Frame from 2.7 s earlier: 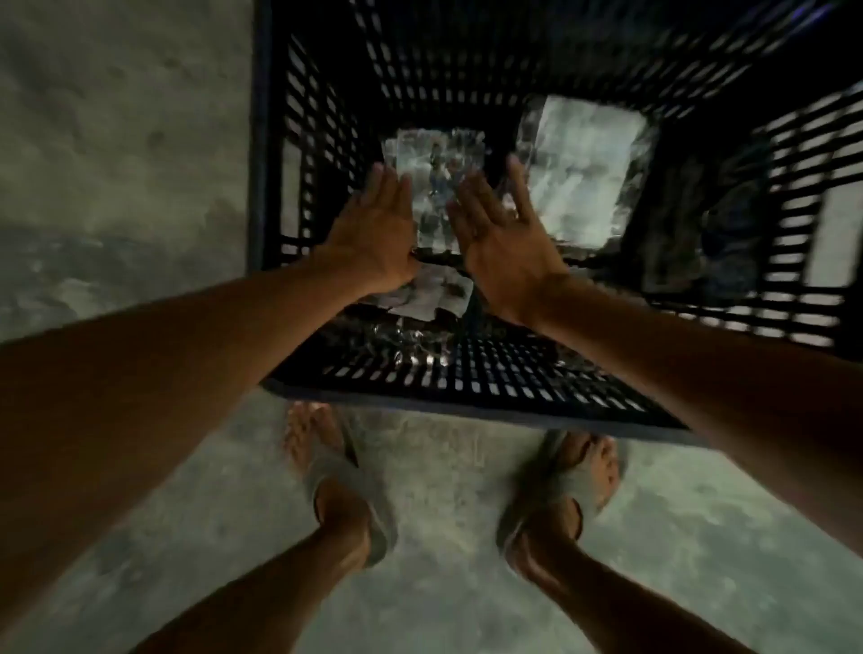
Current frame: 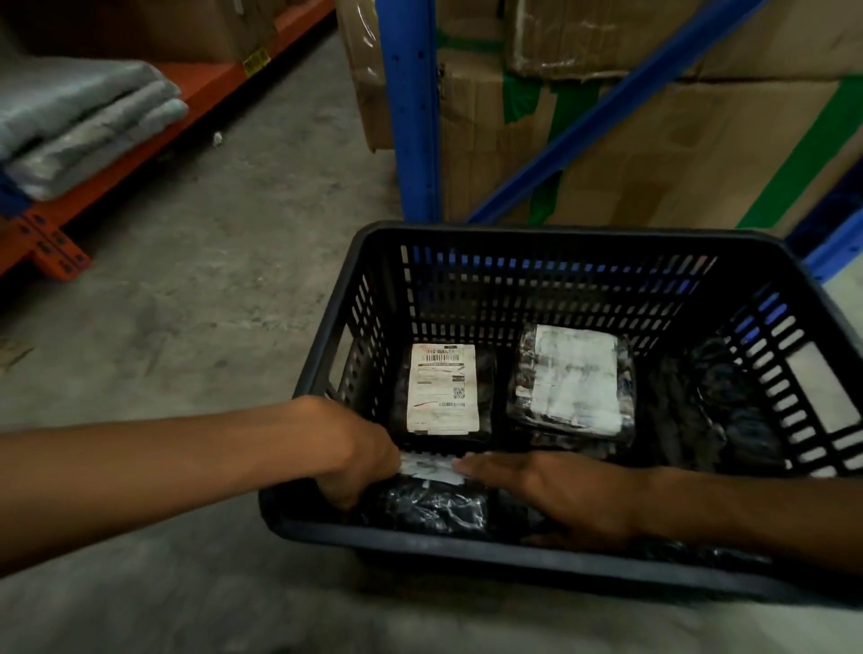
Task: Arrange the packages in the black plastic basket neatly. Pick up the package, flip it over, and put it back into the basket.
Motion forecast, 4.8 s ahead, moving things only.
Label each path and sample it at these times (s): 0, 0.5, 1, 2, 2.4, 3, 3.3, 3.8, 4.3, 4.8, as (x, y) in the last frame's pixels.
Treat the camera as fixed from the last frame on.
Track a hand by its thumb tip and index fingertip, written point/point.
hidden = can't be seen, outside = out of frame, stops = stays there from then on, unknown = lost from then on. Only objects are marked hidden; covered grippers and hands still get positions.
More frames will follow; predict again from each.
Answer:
black wrapped package with white label: (434, 495) (468, 439) (456, 356) (462, 392) stops
black wrapped package with white label: (573, 380) (573, 380) (573, 380) (574, 375) (594, 343) (476, 366) (448, 345) stops
black wrapped package with white label: hidden hidden hidden hidden (580, 421) (580, 421) (580, 421) (587, 410) (586, 384) (673, 349)
left hand: (363, 498)/(384, 468) (421, 350)/(419, 385) (426, 348)/(417, 331) (535, 425)/(551, 344) (577, 363)/(565, 318) (458, 310)/(436, 316) (435, 324)/(424, 305) (558, 406)/(566, 354) (533, 428)/(530, 357) (624, 287)/(578, 324)
right hand: (507, 530)/(452, 450) (542, 368)/(515, 360) (475, 343)/(485, 341) (604, 424)/(598, 352) (642, 368)/(622, 321) (514, 308)/(511, 339) (463, 336)/(475, 342) (604, 422)/(589, 372) (614, 407)/(618, 360) (693, 304)/(663, 311)

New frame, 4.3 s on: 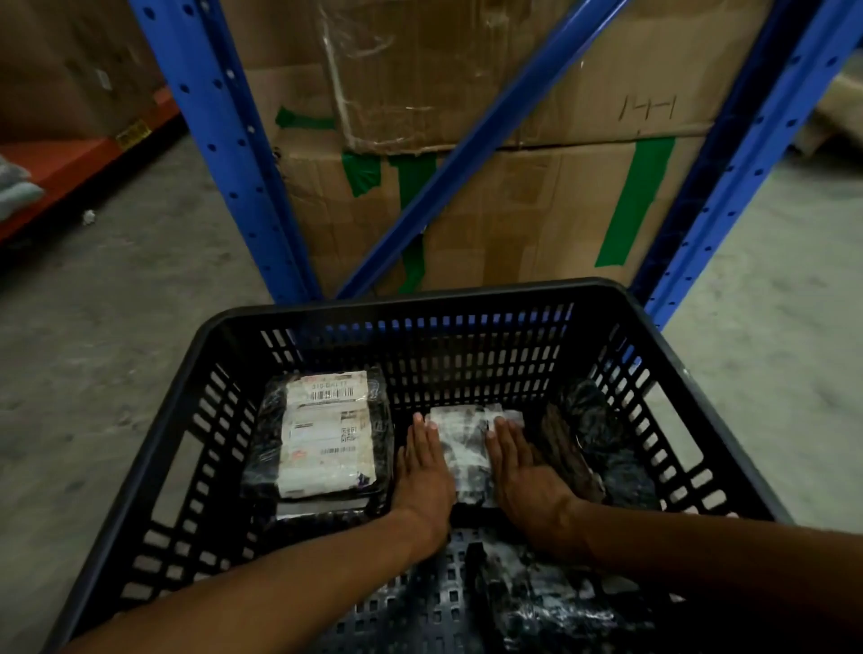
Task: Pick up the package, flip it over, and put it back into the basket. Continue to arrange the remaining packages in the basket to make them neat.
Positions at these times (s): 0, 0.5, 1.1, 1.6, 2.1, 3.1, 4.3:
black wrapped package with white label: (469, 452) (501, 435) (472, 450) (464, 471) (482, 538) stops
black wrapped package with white label: (566, 596) (566, 596) (566, 596) (566, 596) (539, 600) (474, 443) (479, 495)
black wrapped package with white label: (600, 448) (600, 448) (600, 448) (600, 448) (600, 448) (600, 448) (619, 488)
left hand: (437, 500)/(424, 422) (469, 360)/(442, 397) (456, 453)/(431, 428) (465, 478)/(429, 408) (485, 631)/(518, 566) (449, 420)/(437, 415) (624, 527)/(587, 509)
right hand: (510, 464)/(504, 416) (537, 367)/(523, 370) (485, 429)/(491, 415) (505, 454)/(503, 423) (584, 624)/(558, 584) (488, 403)/(504, 375) (616, 490)/(588, 470)

